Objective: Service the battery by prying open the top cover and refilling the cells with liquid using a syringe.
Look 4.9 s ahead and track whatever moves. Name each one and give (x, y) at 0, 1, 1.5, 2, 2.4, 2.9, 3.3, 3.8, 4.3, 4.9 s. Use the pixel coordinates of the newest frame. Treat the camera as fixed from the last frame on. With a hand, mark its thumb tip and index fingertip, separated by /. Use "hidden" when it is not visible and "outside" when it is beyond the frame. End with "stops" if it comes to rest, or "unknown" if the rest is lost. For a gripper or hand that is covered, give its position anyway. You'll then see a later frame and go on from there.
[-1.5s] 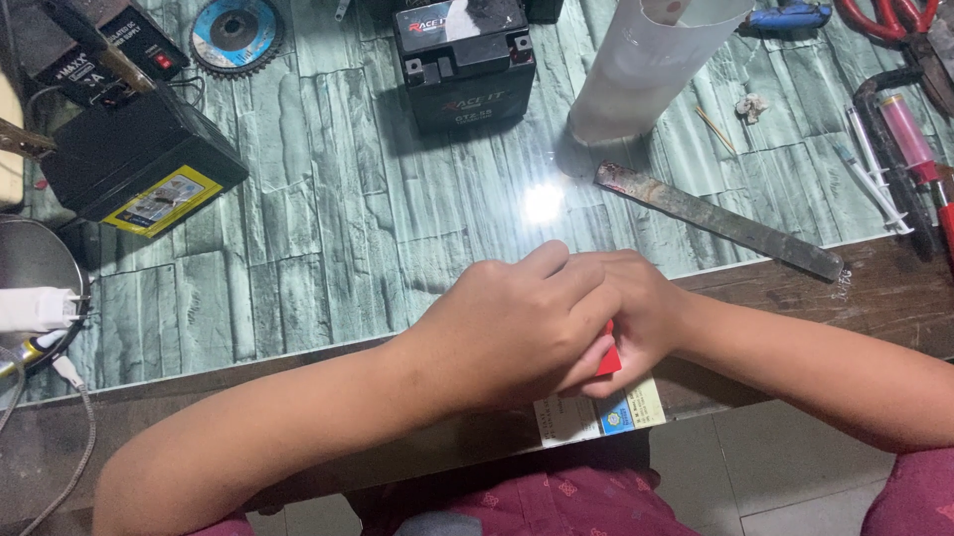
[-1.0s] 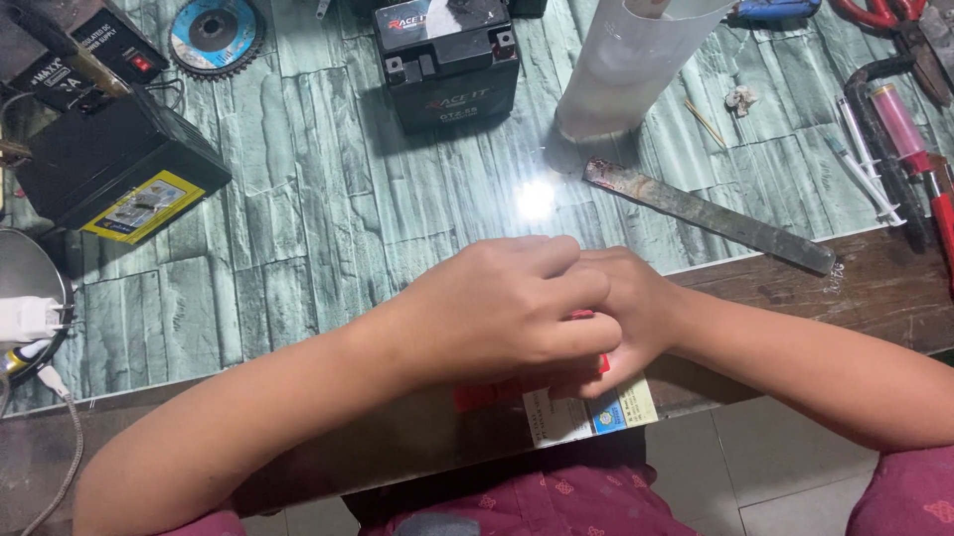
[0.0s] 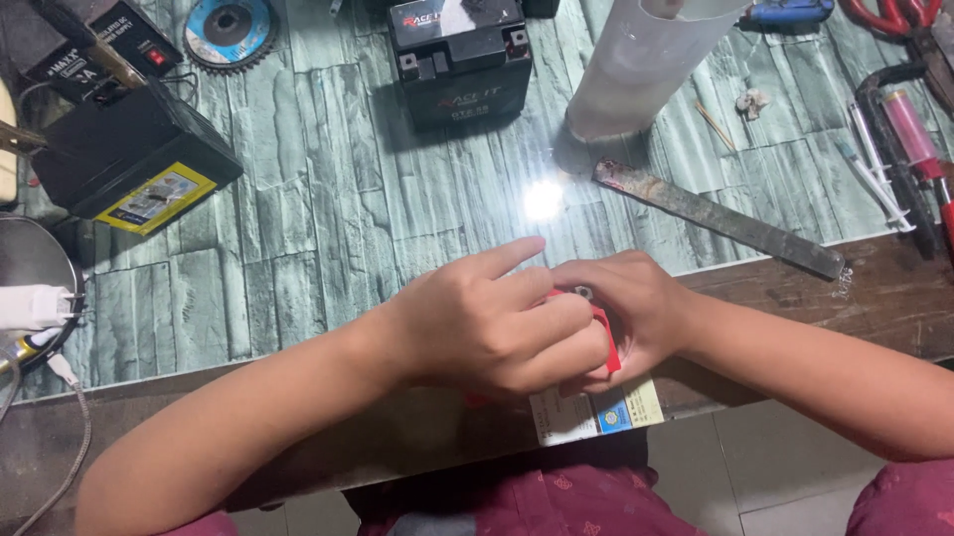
red battery: (601, 342) (607, 361) (599, 342) (591, 328) (576, 322) (582, 329) (580, 318) (573, 331) (541, 351) (533, 330)
left hand: (598, 339)/(551, 334) (595, 310)/(565, 337) (563, 285)/(541, 329) (574, 331)/(530, 328) (560, 347)/(510, 349) (577, 331)/(566, 334) (512, 303)/(515, 343) (547, 327)/(509, 317) (526, 343)/(488, 331) (563, 346)/(476, 337)
right hand: (567, 378)/(544, 284) (561, 364)/(561, 309) (562, 359)/(550, 288) (560, 365)/(540, 274) (557, 369)/(535, 280) (558, 362)/(543, 294) (564, 369)/(538, 279) (562, 385)/(529, 283) (522, 391)/(492, 244) (508, 377)/(510, 302)

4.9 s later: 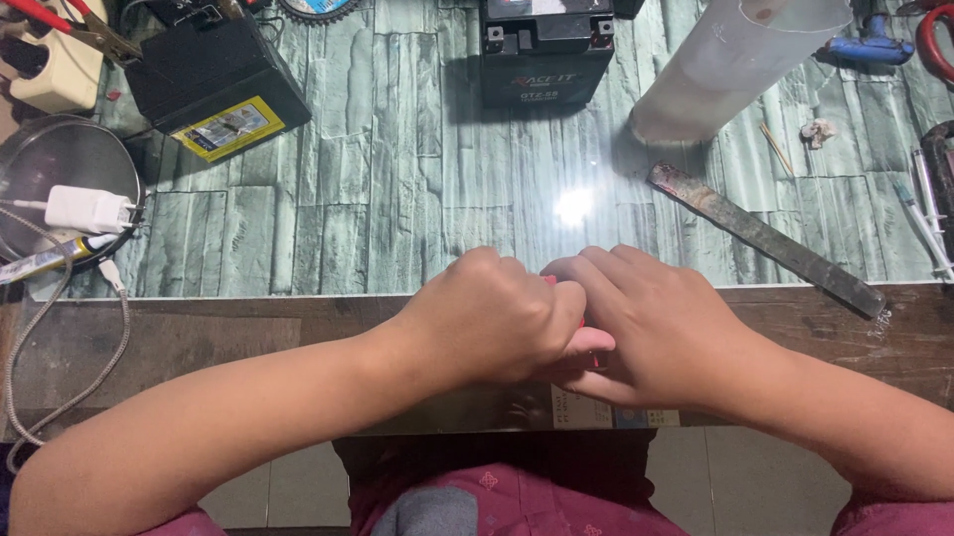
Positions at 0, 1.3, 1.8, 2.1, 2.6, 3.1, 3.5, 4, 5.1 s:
red battery: (581, 328) (574, 330) (560, 323) (554, 327) (561, 330) (567, 334) (545, 338) (545, 337) (530, 295)
left hand: (610, 348)/(527, 324) (594, 354)/(514, 334) (560, 352)/(476, 338) (535, 342)/(473, 328) (571, 344)/(534, 308) (558, 330)/(529, 323) (535, 328)/(498, 334) (534, 330)/(494, 338) (544, 337)/(545, 344)
right hand: (548, 370)/(560, 298) (540, 375)/(564, 311) (541, 379)/(586, 315) (544, 380)/(574, 304) (553, 377)/(551, 301) (538, 387)/(534, 276) (534, 380)/(553, 301) (525, 379)/(544, 302) (546, 368)/(544, 302)

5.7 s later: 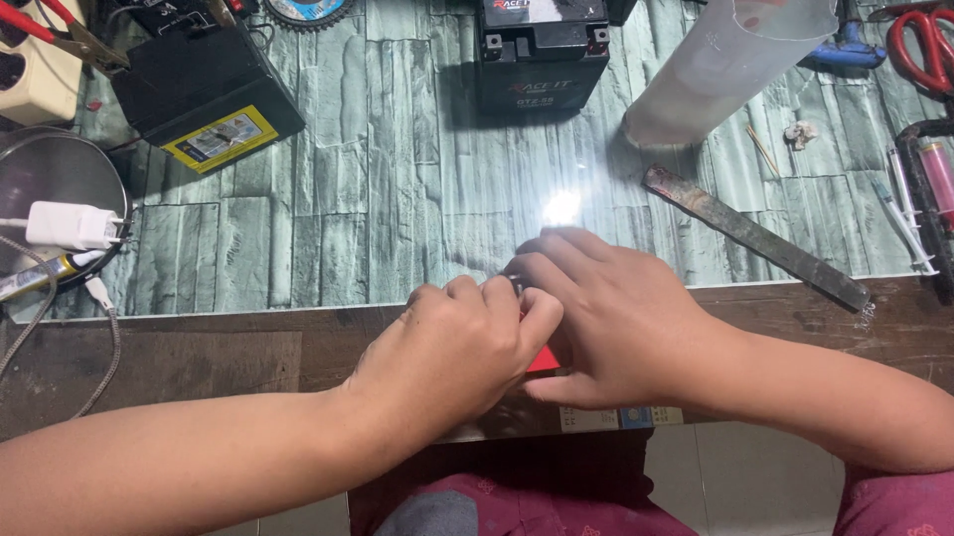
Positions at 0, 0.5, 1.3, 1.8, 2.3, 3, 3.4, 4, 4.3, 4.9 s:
red battery: (544, 351) (542, 345) (584, 270) (598, 273) (639, 266) stops
red six-plug battery cap strip: hidden hidden (428, 286) (540, 219) (571, 195) (754, 140) (765, 117) (677, 210) (616, 331) (615, 330)
left hand: (500, 312)/(497, 328) (476, 297)/(480, 324) (399, 303)/(360, 308) (564, 237)/(490, 232) (547, 222)/(530, 192) (610, 263)/(600, 157) (631, 146)/(668, 81) (523, 208)/(567, 205) (498, 355)/(521, 332) (461, 367)/(503, 304)
right hand: (522, 378)/(534, 297) (527, 374)/(552, 307) (549, 325)/(592, 260) (540, 328)/(553, 191) (617, 209)/(607, 179) (892, 126)/(872, 95) (878, 122)/(883, 96) (741, 159)/(780, 152) (733, 293)/(661, 301) (710, 309)/(679, 273)

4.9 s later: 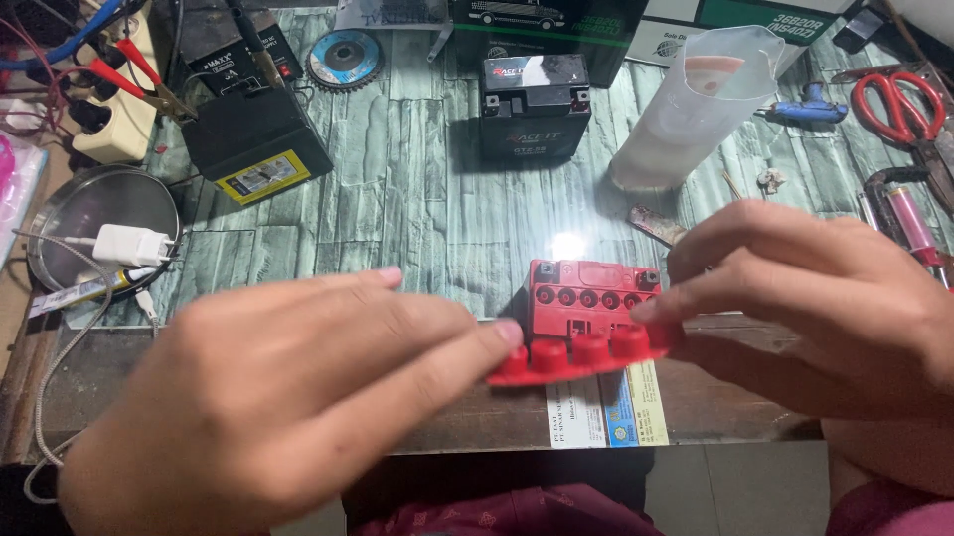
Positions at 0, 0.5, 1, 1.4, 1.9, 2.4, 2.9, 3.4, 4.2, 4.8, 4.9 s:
red battery: (596, 301) (596, 301) (596, 301) (596, 301) (596, 301) (594, 306) (595, 304) (595, 306) (592, 308) (569, 317) (568, 316)
red six-plug battery cap strip: (584, 357) (569, 291) (591, 340) (576, 323) (569, 345) (496, 254) (461, 142) (447, 136) (429, 136) stops
left hand: (456, 376)/(490, 331) (429, 263)/(469, 254) (447, 330)/(478, 313) (503, 346)/(486, 306) (552, 372)/(500, 338) (500, 271)/(458, 264) (443, 144)/(458, 136) (428, 125)/(452, 117) (540, 372)/(546, 276) (523, 383)/(519, 290) (521, 382)/(520, 287)
right hand: (672, 345)/(645, 314) (685, 284)/(646, 287) (639, 399)/(677, 322) (620, 366)/(672, 313) (598, 374)/(650, 330) (564, 330)/(595, 301) (574, 331)/(579, 308) (586, 316)/(605, 287) (623, 379)/(595, 280) (589, 374)/(577, 279) (592, 382)/(575, 278)

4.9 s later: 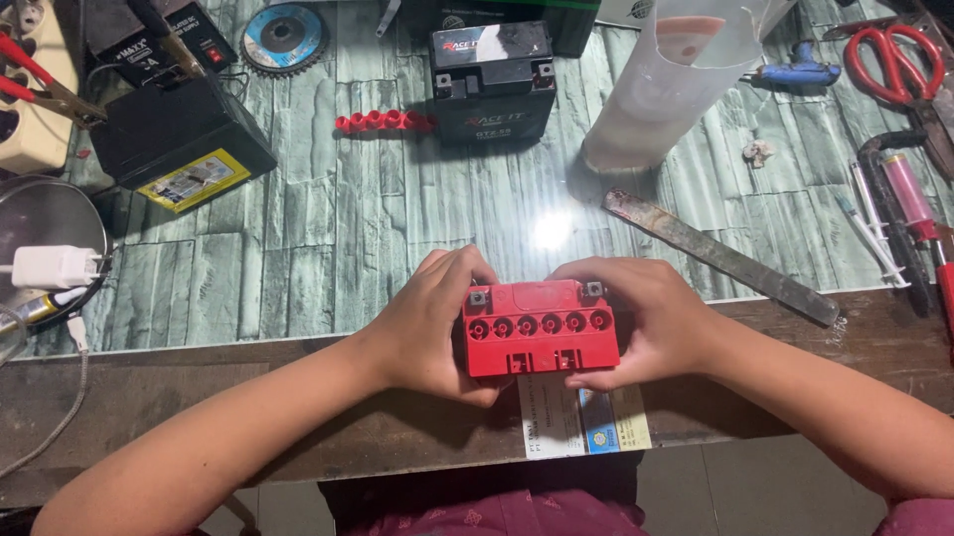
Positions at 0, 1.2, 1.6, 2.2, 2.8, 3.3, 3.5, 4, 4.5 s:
red battery: (540, 328) (536, 336) (532, 354) (541, 358) (551, 380) stops
thin white syringe with teal tip: (872, 243) (874, 240) (860, 212) outside (836, 255) (728, 349) (669, 353) (663, 346) (654, 326)
left hand: (497, 393)/(491, 292) (505, 403)/(506, 288) (498, 420)/(492, 314) (506, 426)/(504, 309) (428, 440)/(411, 287) (637, 388)/(659, 303) (638, 349)/(639, 307) (624, 381)/(627, 350) (624, 357)/(618, 343)
right hand: (569, 392)/(549, 280) (850, 232)/(878, 232) (843, 184)/(845, 188) (921, 83)/(939, 81) (749, 258)/(749, 246) (683, 357)/(665, 335) (648, 346)/(641, 342) (629, 364)/(640, 351) (633, 350)/(646, 347)

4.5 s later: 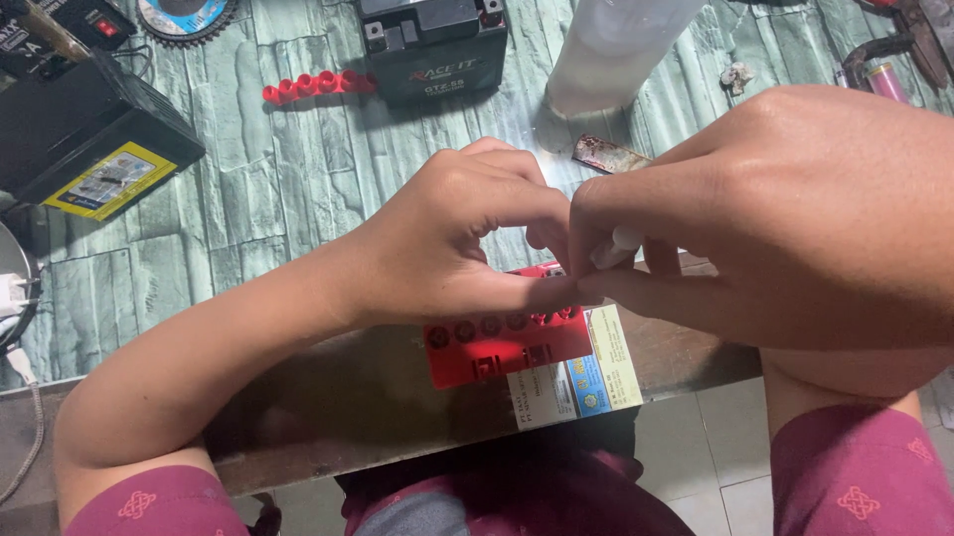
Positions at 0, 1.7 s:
thin white syringe with teal tip: (614, 250) (616, 296)
left hand: (584, 288)/(575, 273) (572, 327)/(587, 303)
right hand: (594, 280)/(608, 275) (638, 286)/(660, 300)

